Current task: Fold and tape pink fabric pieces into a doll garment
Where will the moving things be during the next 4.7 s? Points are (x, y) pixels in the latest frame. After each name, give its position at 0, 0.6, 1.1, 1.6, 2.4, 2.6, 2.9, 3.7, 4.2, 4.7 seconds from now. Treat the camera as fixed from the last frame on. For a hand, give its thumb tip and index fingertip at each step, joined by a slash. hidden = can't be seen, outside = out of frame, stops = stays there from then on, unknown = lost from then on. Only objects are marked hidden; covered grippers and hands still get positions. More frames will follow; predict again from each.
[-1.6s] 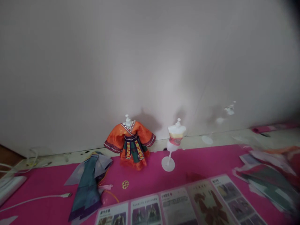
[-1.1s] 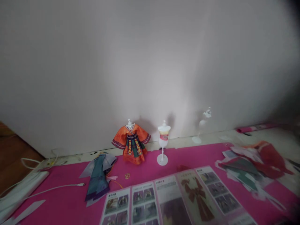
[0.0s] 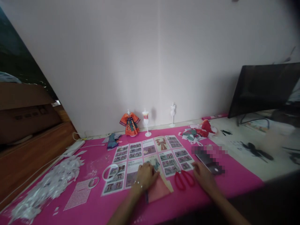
pink fabric doll garment with yellow trim: (157, 187) (158, 190) (161, 191) (162, 182) (154, 177) stops
left hand: (158, 172)/(155, 175) (162, 173)/(159, 177) (165, 177)/(162, 180) (166, 173)/(164, 177) (166, 183)/(163, 185) stops
right hand: (196, 169)/(193, 166) (197, 169)/(194, 167) (198, 167)/(195, 164) (173, 175)/(172, 177) (168, 181)/(171, 189) (167, 181)/(169, 187) (167, 181)/(170, 189) (168, 181)/(170, 189) (169, 182)/(167, 182) (167, 181)/(168, 186)

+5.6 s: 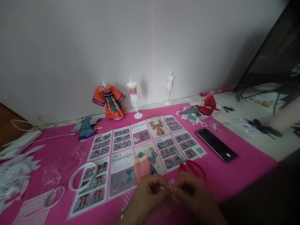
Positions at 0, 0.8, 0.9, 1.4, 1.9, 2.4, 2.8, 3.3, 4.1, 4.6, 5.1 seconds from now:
pink fabric doll garment with yellow trim: (150, 182) (150, 184) (150, 184) (150, 184) (150, 184) (150, 184) (150, 185) (151, 186) (157, 197) (158, 199) (157, 190)
left hand: (170, 192)/(169, 192) (170, 192)/(169, 192) (171, 192)/(169, 193) (170, 193)/(169, 193) (172, 193)/(169, 194) (168, 188)/(167, 190) (167, 189)/(168, 191) (166, 191)/(170, 191) (168, 190)/(166, 191) (162, 187)/(161, 188) (157, 177)/(154, 181)
right hand: (171, 189)/(173, 195) (171, 189)/(174, 196) (171, 189)/(174, 197) (171, 190)/(174, 196) (171, 192)/(176, 198) (174, 187)/(173, 193) (174, 190)/(174, 198) (176, 188)/(177, 198) (175, 184)/(179, 194) (179, 182)/(181, 190) (190, 170)/(191, 175)

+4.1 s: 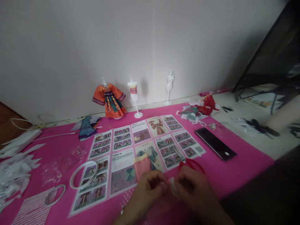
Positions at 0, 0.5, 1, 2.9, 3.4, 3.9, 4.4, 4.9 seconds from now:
pink fabric doll garment with yellow trim: (157, 194) (158, 196) (158, 187) (142, 210) (142, 210) (142, 210) (163, 201) (163, 204)
left hand: (168, 187)/(167, 188) (162, 184)/(161, 185) (157, 174)/(155, 179) outside outside (60, 213)/(67, 206) (157, 172)/(156, 173) (156, 177)/(154, 183)
right hand: (175, 182)/(179, 191) (179, 180)/(181, 187) (189, 168)/(190, 173) unknown

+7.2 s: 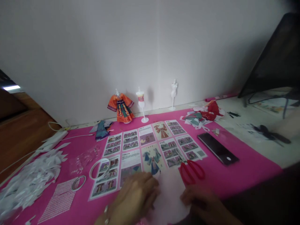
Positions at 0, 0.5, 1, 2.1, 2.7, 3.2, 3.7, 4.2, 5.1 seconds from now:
pink fabric doll garment with yellow trim: (165, 199) (166, 196) (157, 192) (152, 171) (149, 173) (152, 174) (154, 178) stops
left hand: (156, 191)/(157, 193) (170, 168)/(172, 170) (161, 163)/(163, 158) (151, 163)/(146, 165) (145, 169)/(140, 168) (149, 167)/(150, 166) (153, 172)/(152, 164) (155, 172)/(152, 163) (156, 173)/(153, 165)
right hand: (190, 206)/(186, 209) (188, 206)/(185, 208) (180, 190)/(173, 191) (156, 163)/(160, 168) (156, 165)/(161, 170) (157, 165)/(162, 169) (159, 168)/(162, 169) (160, 169)/(160, 171) (160, 167)/(160, 171)

